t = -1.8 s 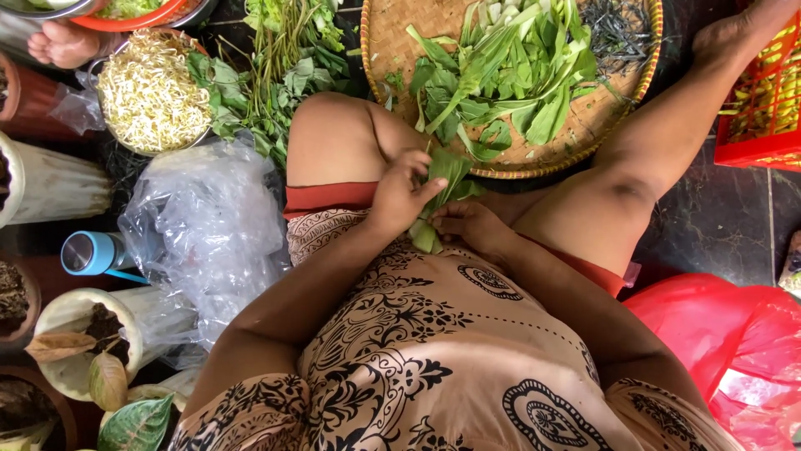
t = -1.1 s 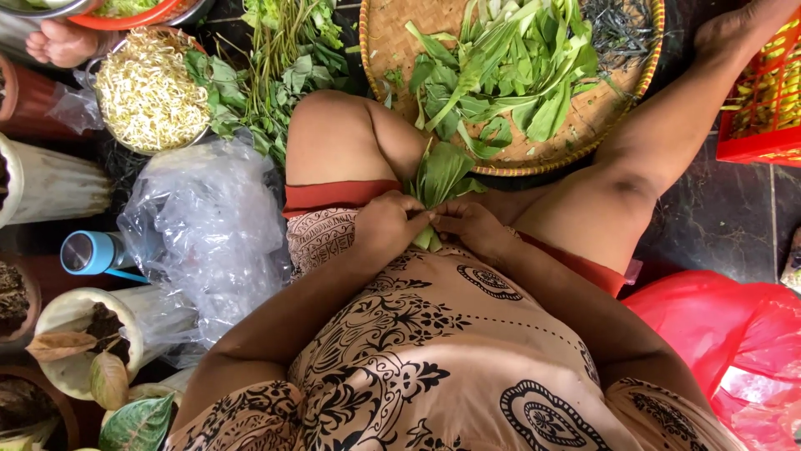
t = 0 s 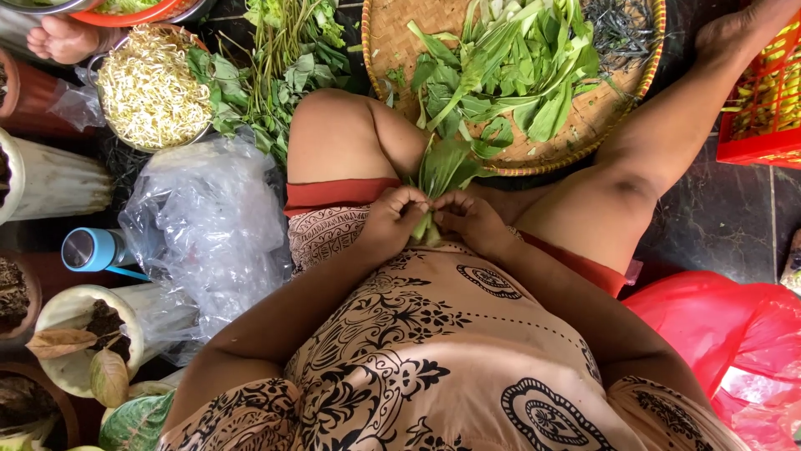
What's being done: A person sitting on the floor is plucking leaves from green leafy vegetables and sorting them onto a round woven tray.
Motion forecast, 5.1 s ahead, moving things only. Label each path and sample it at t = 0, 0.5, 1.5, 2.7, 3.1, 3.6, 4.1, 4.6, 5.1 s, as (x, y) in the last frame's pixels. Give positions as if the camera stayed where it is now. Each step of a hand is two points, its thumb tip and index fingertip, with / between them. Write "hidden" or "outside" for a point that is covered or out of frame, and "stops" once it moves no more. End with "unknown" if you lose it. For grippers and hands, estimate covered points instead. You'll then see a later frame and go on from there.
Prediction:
bunch of leafy greens: (441, 182) (438, 181) (434, 181) (429, 179) (432, 176) (434, 171) (477, 148) outside hidden
left hand: (426, 208)/(434, 211) (426, 212)/(426, 205) (414, 200)/(416, 199) (415, 210)/(417, 205) (414, 208)/(413, 202) (406, 204)/(403, 203) (444, 162)/(441, 149) (428, 101)/(428, 88) (439, 99)/(430, 89)
right hand: (433, 217)/(431, 209) (445, 219)/(446, 210) (426, 213)/(427, 214) (424, 208)/(423, 204) (422, 210)/(420, 209) (429, 214)/(431, 209) (486, 194)/(485, 169) outside (473, 96)/(464, 92)

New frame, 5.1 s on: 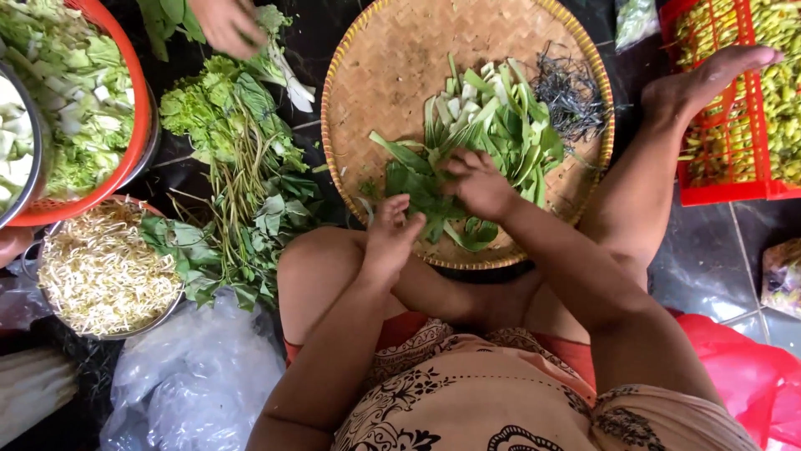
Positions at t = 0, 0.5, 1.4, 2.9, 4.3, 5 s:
bunch of leafy greens: hidden (380, 172) (407, 172) (328, 198) (361, 179) (368, 179)
left hand: (421, 213)/(407, 197) (403, 180)/(411, 178) (438, 181)/(443, 193) (342, 179)/(345, 169) (388, 178)/(392, 179) (377, 178)/(399, 177)
right hand: (452, 192)/(442, 191) (459, 146)/(451, 123) (459, 176)/(475, 170) (456, 127)/(435, 128) (393, 192)/(409, 193) (397, 120)/(382, 101)

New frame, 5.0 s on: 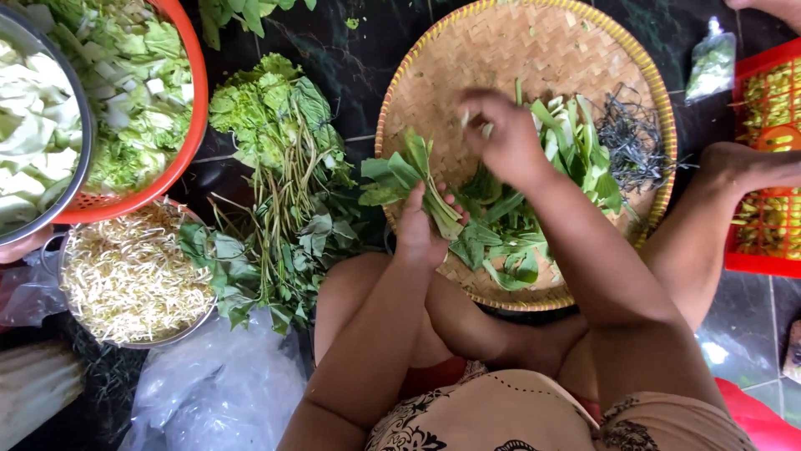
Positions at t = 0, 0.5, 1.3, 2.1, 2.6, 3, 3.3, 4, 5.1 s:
bunch of leafy greens: (408, 182) (407, 186) (401, 178) (409, 180) (396, 171) (384, 169) (423, 185) (527, 259) (501, 213)
left hand: (419, 183)/(442, 185) (423, 185)/(438, 189) (428, 184)/(427, 185) (430, 183)/(435, 176) (413, 168)/(423, 177) (412, 167)/(410, 178) (446, 182)/(452, 197) (536, 266)/(540, 279) (501, 248)/(490, 246)
right hand: (463, 128)/(453, 105) (473, 168)/(457, 162) (440, 201)/(441, 197) (499, 112)/(503, 112) (456, 205)/(436, 203) (456, 242)/(459, 243) (516, 202)/(517, 194) (539, 251)/(524, 274) (583, 203)/(581, 185)

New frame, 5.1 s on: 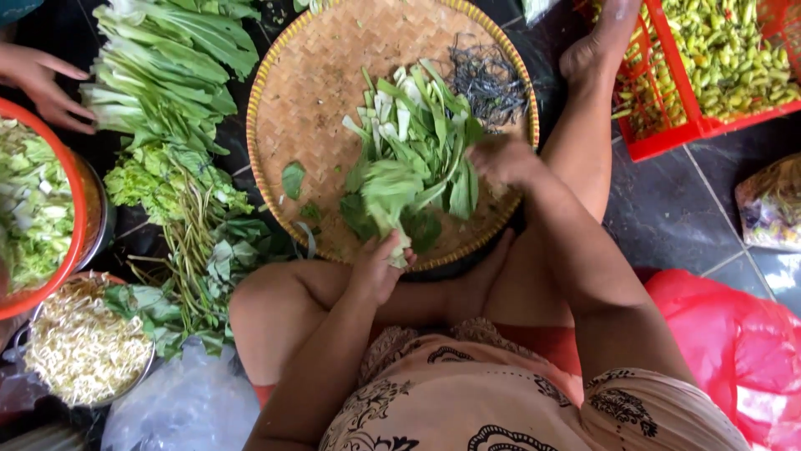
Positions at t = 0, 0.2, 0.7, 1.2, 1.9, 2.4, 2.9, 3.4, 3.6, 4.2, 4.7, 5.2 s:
bunch of leafy greens: (389, 203) (365, 195) (342, 181) (432, 215) (425, 250) (416, 267) (384, 287) (363, 284) (356, 287) (376, 301) (375, 349) (364, 371)
thin dark twist tie: hidden hidden (482, 96) (478, 176) (471, 293) (431, 296) (389, 300) (345, 304) (355, 305) (384, 309) (380, 371) (360, 384)
left hand: (397, 232)/(398, 235) (373, 219)/(383, 227) (363, 218)/(372, 204) (443, 250)/(444, 252) (440, 287)/(420, 273) (425, 309)/(399, 296) (403, 318)/(392, 310) (402, 321)/(379, 307) (397, 322)/(372, 309) (423, 327)/(404, 315) (398, 383)/(354, 347) (363, 398)/(365, 389)
right hand: (477, 166)/(475, 152) (500, 100)/(511, 106) (482, 94)/(478, 92) (436, 265)/(430, 260) (439, 290)/(429, 279) (436, 314)/(416, 309) (418, 331)/(399, 328) (364, 318)/(353, 299) (361, 322)/(358, 311) (385, 315)/(383, 307) (381, 382)/(386, 377) (362, 386)/(362, 380)

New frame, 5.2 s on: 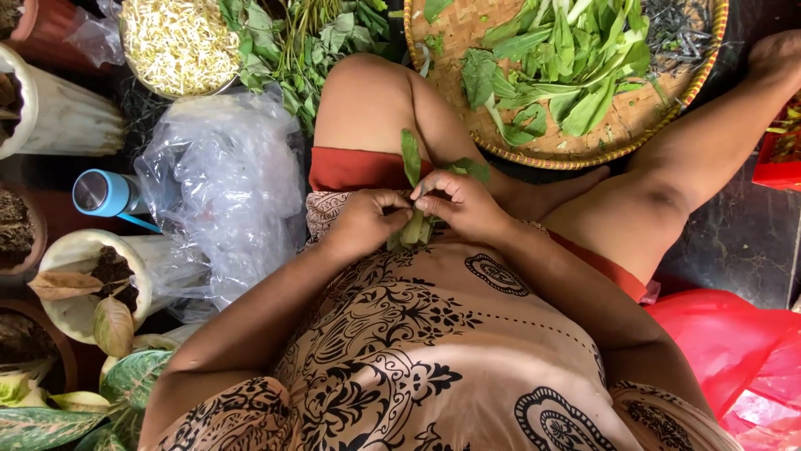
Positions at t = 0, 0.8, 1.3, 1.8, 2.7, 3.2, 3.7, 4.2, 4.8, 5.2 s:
bunch of leafy greens: (422, 194) (420, 198) (429, 191) (424, 192) (428, 180) (436, 179) (430, 180) (425, 186) (429, 183) (415, 182)
thin dark twist tie: (412, 203) (422, 208) hidden hidden (414, 197) (417, 192) (397, 179) (392, 184) (433, 205) (425, 202)
left hand: (407, 216)/(410, 212) (413, 213)/(425, 213) (415, 210)/(416, 210) (413, 216)/(418, 217) (411, 202)/(414, 201) (416, 202)/(418, 200) (410, 198)/(415, 200) (407, 201)/(408, 204) (422, 207)/(417, 178) (418, 209)/(419, 208)
right hand: (415, 203)/(416, 200) (427, 198)/(428, 194) (446, 213)/(439, 213) (420, 194)/(417, 175) (421, 214)/(421, 201) (422, 197)/(424, 187) (423, 204)/(422, 200) (435, 204)/(447, 216) (456, 201)/(452, 199) (418, 188)/(412, 178)

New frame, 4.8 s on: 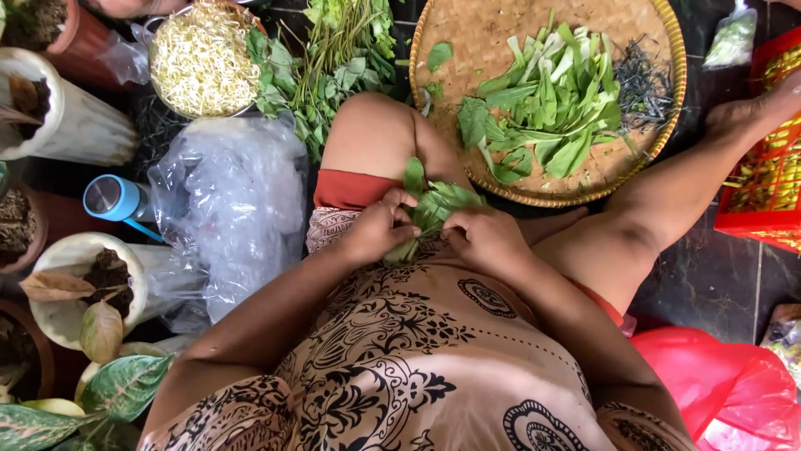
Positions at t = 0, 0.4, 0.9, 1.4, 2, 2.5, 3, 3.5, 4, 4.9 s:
bunch of leafy greens: (425, 210) (413, 209) (416, 204) (418, 203) (421, 204) (422, 203) (428, 185) (515, 150) outside hidden
thin dark twist tie: (428, 232) (421, 228) (412, 223) hidden hidden hidden hidden hidden hidden hidden
left hand: (418, 233)/(414, 206) (415, 234)/(415, 233) (407, 225)/(410, 223) (403, 234)/(395, 217) (403, 230)/(410, 230) (408, 230)/(402, 231) (403, 212)/(398, 211) (479, 144)/(476, 132) (450, 81)/(442, 70) (477, 102)/(475, 108)
right hand: (450, 229)/(446, 227) (416, 214)/(411, 204) (410, 227)/(415, 219) (411, 216)/(409, 224) (415, 224)/(413, 228) (418, 225)/(415, 230) (455, 201)/(468, 175) (522, 177)/(534, 166) outside (564, 89)/(565, 94)

